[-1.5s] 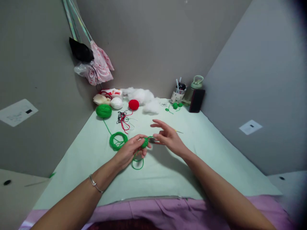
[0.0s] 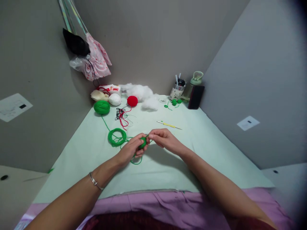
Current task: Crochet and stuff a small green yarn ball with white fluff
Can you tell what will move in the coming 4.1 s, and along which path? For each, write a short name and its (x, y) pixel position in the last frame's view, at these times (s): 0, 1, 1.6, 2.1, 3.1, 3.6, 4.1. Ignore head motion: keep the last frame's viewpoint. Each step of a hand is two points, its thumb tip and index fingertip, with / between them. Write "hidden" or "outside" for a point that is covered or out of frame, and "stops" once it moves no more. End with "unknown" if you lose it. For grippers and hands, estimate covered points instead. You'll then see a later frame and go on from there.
small green crocheted ball: (142, 142) (150, 150) (148, 144) (145, 138) stops
left hand: (146, 141)/(147, 143) (149, 145)/(153, 146) (149, 144)/(154, 143) (147, 138)/(150, 138) stops
right hand: (148, 137)/(148, 145) (155, 128)/(157, 138) (155, 127)/(153, 129) (143, 146)/(138, 134) (144, 144)/(139, 133) (142, 145)/(139, 134) (143, 144)/(139, 136)

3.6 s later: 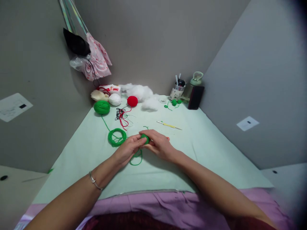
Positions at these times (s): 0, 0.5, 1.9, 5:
small green crocheted ball: (145, 139) (145, 138) (144, 140) (136, 145)
left hand: (149, 138)/(152, 139) (147, 138)/(151, 138) (147, 141)/(149, 137) (134, 142)/(140, 141)

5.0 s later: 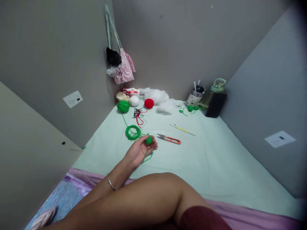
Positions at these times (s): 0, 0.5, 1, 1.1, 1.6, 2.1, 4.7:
small green crocheted ball: (149, 140) (149, 139) (139, 132) (136, 130) (148, 135) (142, 129) (154, 125)
red and cream crocheted lion head: hidden hidden (141, 129) (158, 122) (161, 125) (153, 118) hidden

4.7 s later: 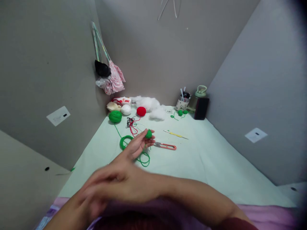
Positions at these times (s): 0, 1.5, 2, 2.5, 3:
small green crocheted ball: (149, 134) (150, 144) (174, 126) (169, 119) (169, 119)
left hand: (148, 130)/(153, 132) (142, 129)/(145, 129) (145, 134)/(146, 133) (133, 126)/(133, 124) (141, 131)/(143, 132)
right hand: (88, 200)/(75, 202) (150, 147)/(149, 141) (174, 123)/(173, 123) (180, 123)/(182, 119) (151, 146)/(147, 138)

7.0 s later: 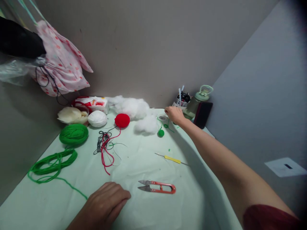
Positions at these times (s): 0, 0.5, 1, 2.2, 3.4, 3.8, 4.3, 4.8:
loose coil of green yarn: (53, 164) (53, 164) (53, 164) (53, 164) (53, 164) (13, 216) outside outside
small metal ring: hidden (142, 166) outside outside (146, 222) outside outside outside
left hand: (125, 199)/(131, 201) (129, 201)/(130, 192) outside outside/(131, 223) (75, 215)/(82, 204) outside outside outside
right hand: (163, 113)/(164, 111) (141, 168)/(143, 164) outside outside outside/(143, 202) outside outside outside

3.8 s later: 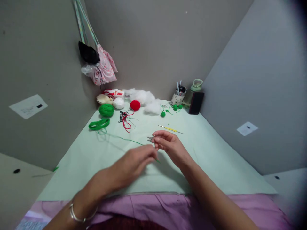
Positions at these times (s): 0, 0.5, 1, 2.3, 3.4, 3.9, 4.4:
small metal ring: (153, 139) (163, 162) (160, 162) (163, 162) (156, 156) hidden hidden
yellow crochet hook: (171, 129) (171, 129) (171, 129) (171, 129) (171, 129) (169, 129) (183, 168)
left hand: (151, 156)/(157, 161) (150, 156)/(157, 158) (153, 160)/(159, 161) (159, 153)/(161, 148) (154, 157)/(159, 149) (150, 154)/(153, 145) (153, 156)/(158, 147)
right hand: (155, 139)/(153, 136) (163, 161)/(163, 154) (160, 162)/(159, 159) (163, 159)/(166, 158) (160, 155)/(159, 159) (175, 133)/(170, 132) (168, 166)/(163, 166)

